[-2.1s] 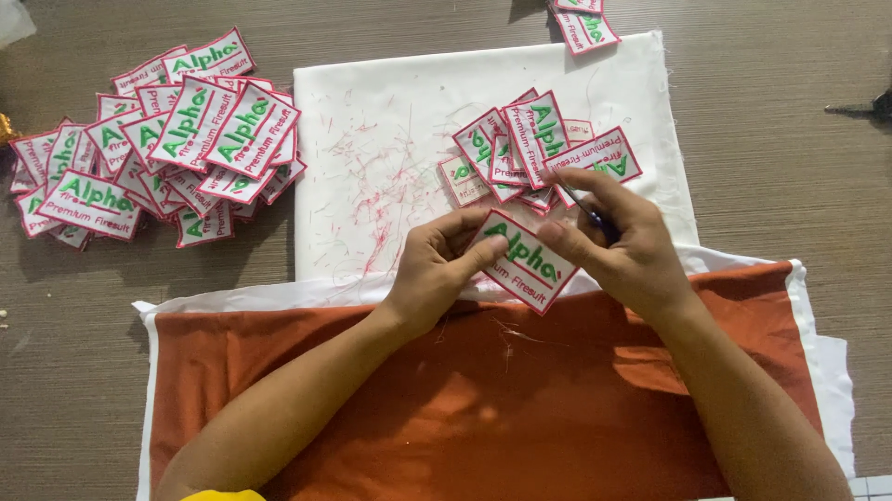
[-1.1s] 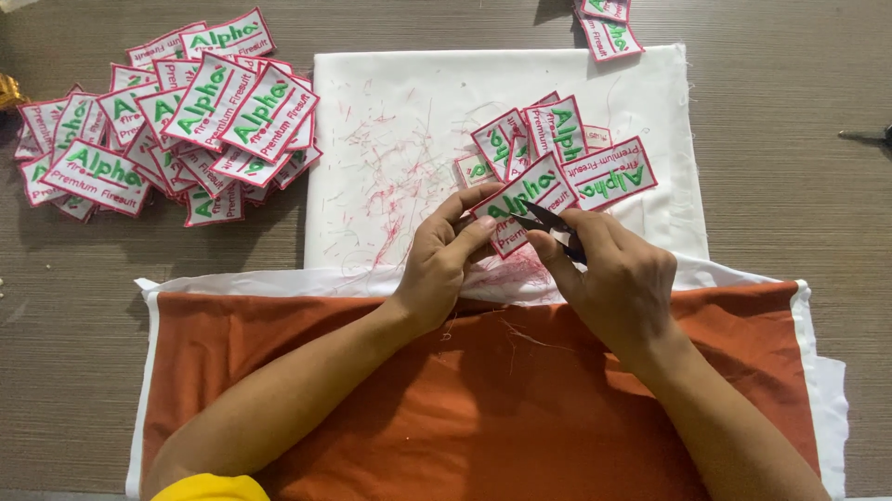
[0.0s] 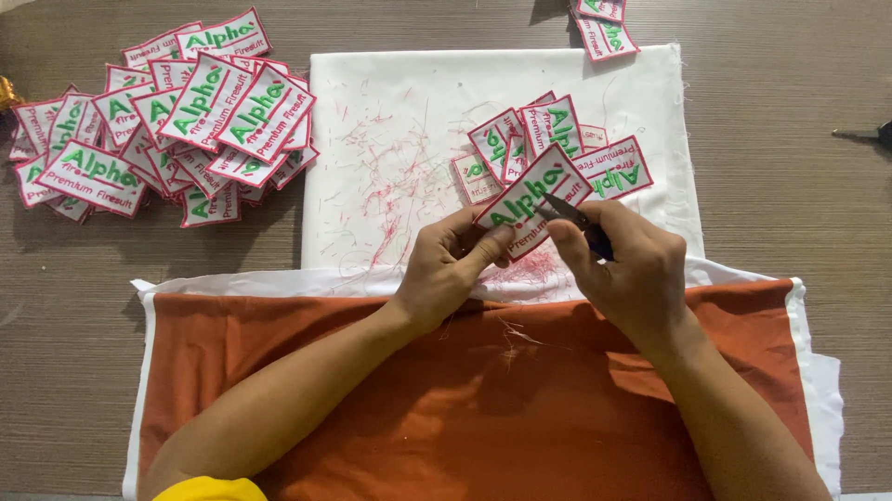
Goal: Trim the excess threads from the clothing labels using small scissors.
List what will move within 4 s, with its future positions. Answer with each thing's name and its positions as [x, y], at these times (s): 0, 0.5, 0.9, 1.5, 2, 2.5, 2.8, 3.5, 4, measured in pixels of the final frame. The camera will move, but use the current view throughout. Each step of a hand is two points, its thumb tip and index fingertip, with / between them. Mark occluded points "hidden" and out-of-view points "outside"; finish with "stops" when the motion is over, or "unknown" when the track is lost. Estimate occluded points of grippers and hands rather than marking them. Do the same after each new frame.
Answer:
red-bordered Alpha embroidered label: [534, 202] [532, 209] [537, 201] [531, 193] [549, 215] [535, 224] [528, 229] [529, 204] [532, 197]
small black thread snips: [581, 223] [560, 240] [579, 236] [623, 247] [640, 221] [573, 234] [564, 239] [580, 228] [573, 234]
right hand: [555, 222]/[574, 222] [537, 236]/[557, 236] [552, 224]/[564, 233] [565, 226]/[565, 228] [606, 193]/[596, 215] [541, 230]/[573, 216] [538, 241]/[568, 228] [550, 228]/[586, 218] [541, 232]/[582, 219]

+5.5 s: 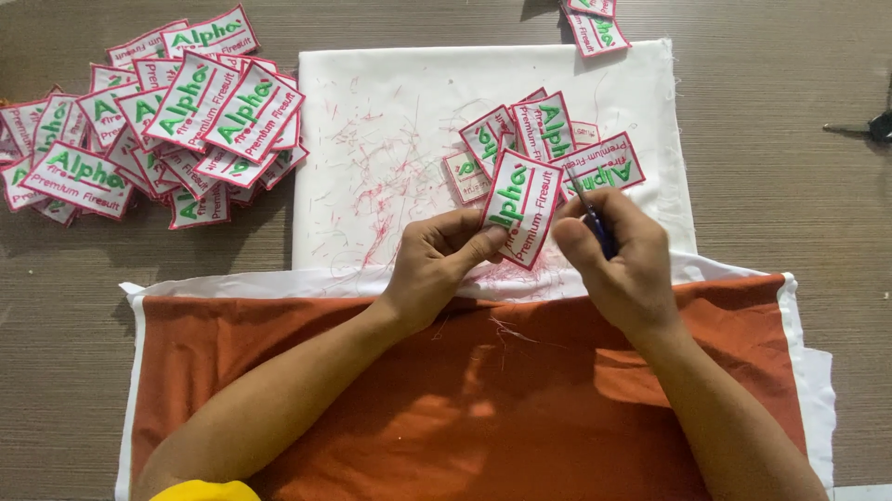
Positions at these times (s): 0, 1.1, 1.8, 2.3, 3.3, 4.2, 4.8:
red-bordered Alpha embroidered label: [521, 209] [554, 183] [503, 174] [508, 176] [521, 178] [523, 174] [531, 184]
small black thread snips: [592, 218] [613, 200] [552, 218] [546, 218] [539, 255] [548, 248] [536, 260]
left hand: [506, 225]/[509, 219] [495, 222]/[508, 192] [493, 216]/[499, 205] [500, 219]/[504, 205] [494, 215]/[496, 194] [487, 220]/[488, 197] [496, 224]/[499, 205]
right hand: [561, 217]/[560, 218] [571, 204]/[564, 236] [531, 225]/[561, 197] [534, 223]/[548, 194] [524, 260]/[540, 243] [534, 252]/[546, 231] [521, 262]/[536, 244]

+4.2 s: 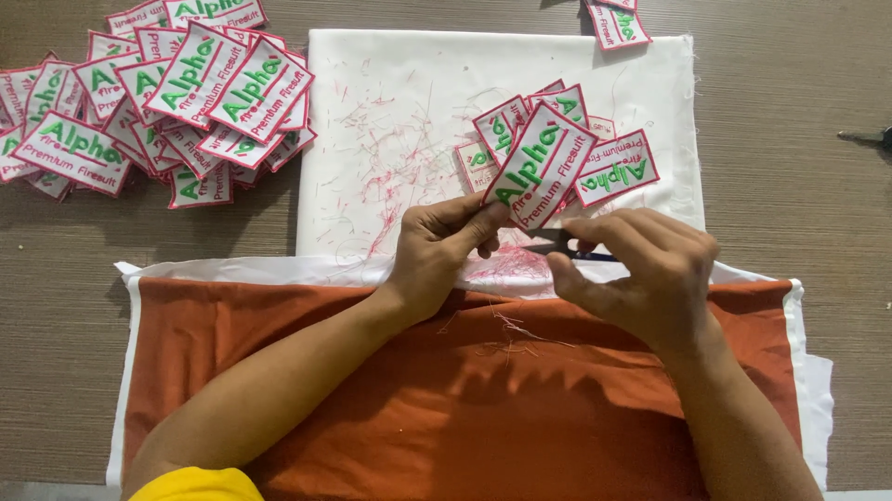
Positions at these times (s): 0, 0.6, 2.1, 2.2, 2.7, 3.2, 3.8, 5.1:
red-bordered Alpha embroidered label: [541, 167] [548, 177] [541, 174] [546, 184] [552, 216] [557, 209] [578, 229] [551, 235]
small black thread snips: [564, 244] [552, 255] [606, 228] [587, 223] [566, 233] [572, 229] [617, 221] [564, 238]
left hand: [502, 212]/[503, 189] [510, 217]/[513, 197] [511, 212]/[515, 195] [513, 217]/[513, 195] [514, 223]/[522, 212] [527, 240]/[520, 183] [528, 236]/[533, 200] [511, 226]/[523, 213]
right hand: [550, 247]/[564, 226] [536, 257]/[553, 239] [593, 235]/[591, 216] [564, 225]/[588, 201] [542, 236]/[575, 216] [544, 233]/[578, 212] [578, 212]/[584, 219] [536, 232]/[562, 225]

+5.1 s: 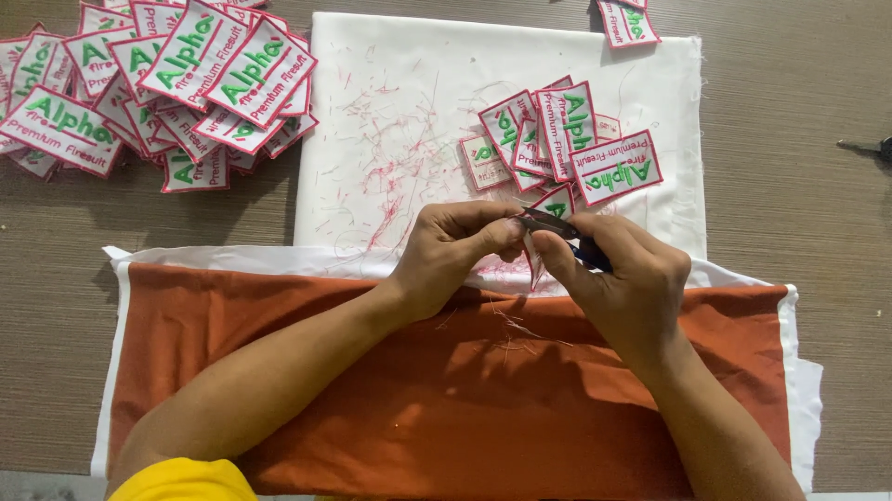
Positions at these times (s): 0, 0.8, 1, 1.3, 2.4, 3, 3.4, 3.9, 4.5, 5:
small black thread snips: [569, 237] [577, 234] [573, 236] [572, 239] [591, 220] [616, 224] [589, 226] [600, 229] [593, 222] [569, 243]
left hand: [515, 223]/[527, 211] [515, 219]/[527, 206] [515, 219]/[527, 206] [518, 220]/[530, 206] [540, 231]/[542, 211] [539, 233]/[540, 203] [504, 192]/[515, 204] [528, 220]/[534, 212] [518, 227]/[526, 210] [527, 227]/[532, 212]
right hand: [541, 230]/[566, 223] [545, 230]/[575, 231] [545, 224]/[568, 232] [541, 226]/[562, 233] [547, 222]/[555, 217] [578, 200]/[572, 207] [545, 230]/[557, 228] [566, 215]/[561, 225] [554, 218]/[565, 213] [549, 225]/[546, 208]

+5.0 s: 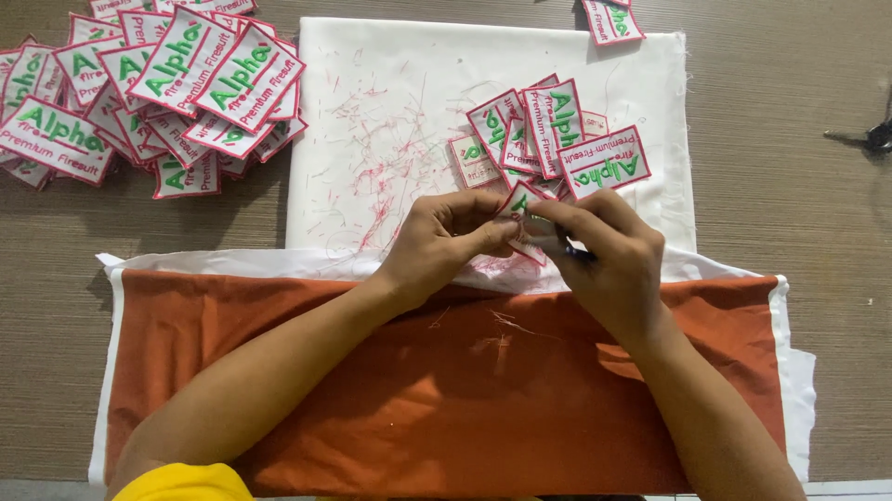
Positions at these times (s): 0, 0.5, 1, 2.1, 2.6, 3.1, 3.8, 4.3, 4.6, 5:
red-bordered Alpha embroidered label: [532, 223] [533, 218] [531, 195] [520, 170] [509, 157] [514, 161] [548, 203] [525, 239] [501, 214] [493, 207]
small black thread snips: [560, 239] [542, 247] [619, 197] [680, 177] [681, 181] [656, 188] [636, 203] [605, 216] [574, 212] [551, 217]
left hand: [518, 225]/[523, 210] [512, 223]/[519, 211] [502, 213]/[508, 192] [493, 202]/[493, 173] [487, 195]/[479, 170] [487, 199]/[482, 174] [517, 215]/[527, 213] [524, 254]/[530, 245] [511, 231]/[515, 211] [499, 224]/[502, 201]
right hand: [540, 223]/[537, 206] [528, 229]/[532, 225] [574, 195]/[584, 184] [652, 158]/[625, 215] [664, 159]/[624, 158] [633, 165]/[602, 177] [595, 185]/[580, 199] [565, 199]/[558, 209] [558, 213]/[571, 197] [532, 215]/[559, 197]

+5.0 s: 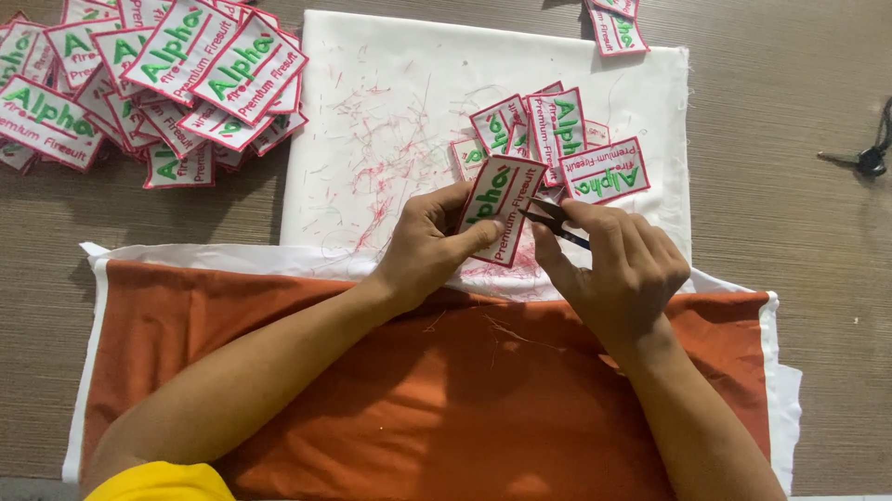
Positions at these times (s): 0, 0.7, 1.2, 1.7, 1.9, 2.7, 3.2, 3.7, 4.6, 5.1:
red-bordered Alpha embroidered label: [500, 210] [507, 216] [512, 211] [524, 218] [525, 218] [526, 229] [517, 250] [525, 255] [529, 228] [528, 238]
small black thread snips: [559, 223] [580, 229] [581, 236] [630, 219] [683, 188] [667, 196] [594, 226] [596, 233] [558, 229] [559, 232]
left hand: [506, 228]/[510, 204] [516, 225]/[517, 212] [524, 228]/[522, 178] [530, 236]/[530, 196] [531, 235]/[529, 205] [516, 218]/[527, 234] [531, 230]/[527, 192] [522, 229]/[523, 204] [511, 209]/[514, 193] [513, 212]/[516, 198]
right hand: [540, 219]/[568, 203] [549, 227]/[568, 209] [543, 230]/[566, 214] [595, 197]/[578, 198] [662, 173]/[620, 191] [645, 176]/[605, 180] [552, 222]/[553, 221] [552, 223]/[557, 220] [539, 223]/[561, 213] [536, 224]/[556, 217]

